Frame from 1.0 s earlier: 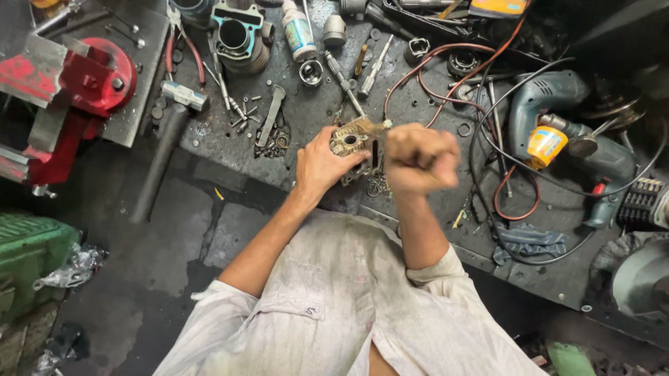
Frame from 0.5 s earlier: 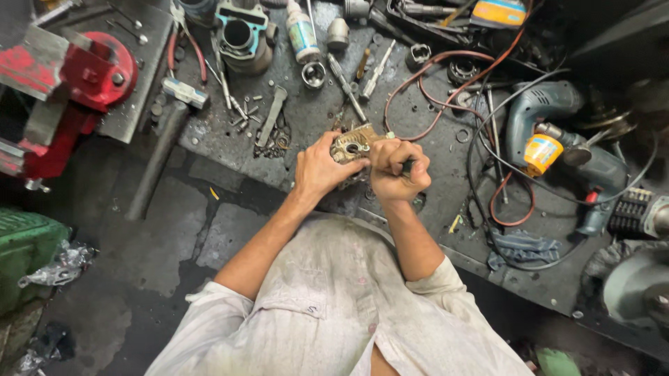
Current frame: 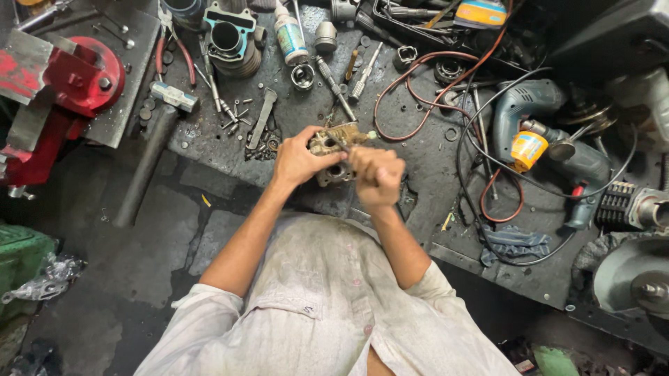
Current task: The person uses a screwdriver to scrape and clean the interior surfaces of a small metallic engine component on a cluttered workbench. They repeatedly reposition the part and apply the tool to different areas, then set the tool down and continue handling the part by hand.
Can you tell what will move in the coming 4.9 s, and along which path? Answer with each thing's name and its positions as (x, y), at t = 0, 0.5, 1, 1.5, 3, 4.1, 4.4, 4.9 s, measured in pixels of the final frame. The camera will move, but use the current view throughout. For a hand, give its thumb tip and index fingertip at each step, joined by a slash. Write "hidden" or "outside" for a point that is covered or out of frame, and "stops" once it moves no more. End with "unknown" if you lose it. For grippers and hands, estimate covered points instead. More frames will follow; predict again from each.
small metal engine cylinder head: (334, 150) (345, 150) (350, 147) (348, 148) (349, 140) (346, 139) (342, 140) (343, 144)
screwdriver: (353, 154) (363, 152) (367, 143) (361, 149) (358, 132) (357, 131) (351, 136) (365, 140)
left hand: (344, 155)/(324, 131) (353, 161)/(335, 122) (359, 157)/(340, 125) (352, 157)/(337, 124) (358, 149)/(331, 121) (354, 148)/(326, 120) (349, 147)/(322, 121) (351, 153)/(325, 126)
right hand: (386, 173)/(379, 182) (376, 142)/(373, 166) (394, 137)/(392, 165) (385, 166)/(385, 179) (386, 157)/(391, 157) (385, 129)/(381, 153) (385, 142)/(388, 162) (397, 148)/(398, 167)

